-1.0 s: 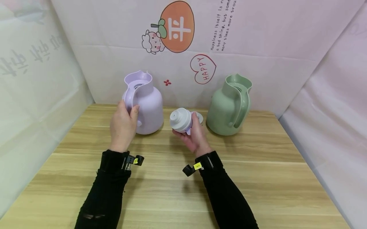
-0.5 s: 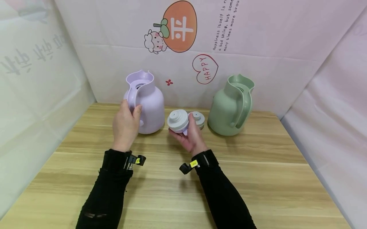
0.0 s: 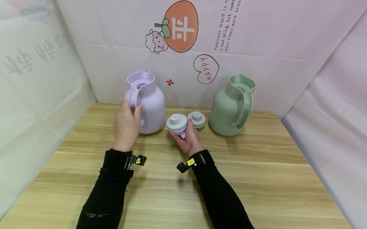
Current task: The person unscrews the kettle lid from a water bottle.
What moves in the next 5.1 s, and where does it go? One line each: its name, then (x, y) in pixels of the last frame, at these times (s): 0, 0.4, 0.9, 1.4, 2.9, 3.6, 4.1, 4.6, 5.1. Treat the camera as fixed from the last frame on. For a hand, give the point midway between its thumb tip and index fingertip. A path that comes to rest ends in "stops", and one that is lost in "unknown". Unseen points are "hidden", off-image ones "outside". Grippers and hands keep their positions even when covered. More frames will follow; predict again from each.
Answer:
right hand: (188, 119) (187, 121) (188, 122) (188, 121) (184, 124) (181, 128) stops

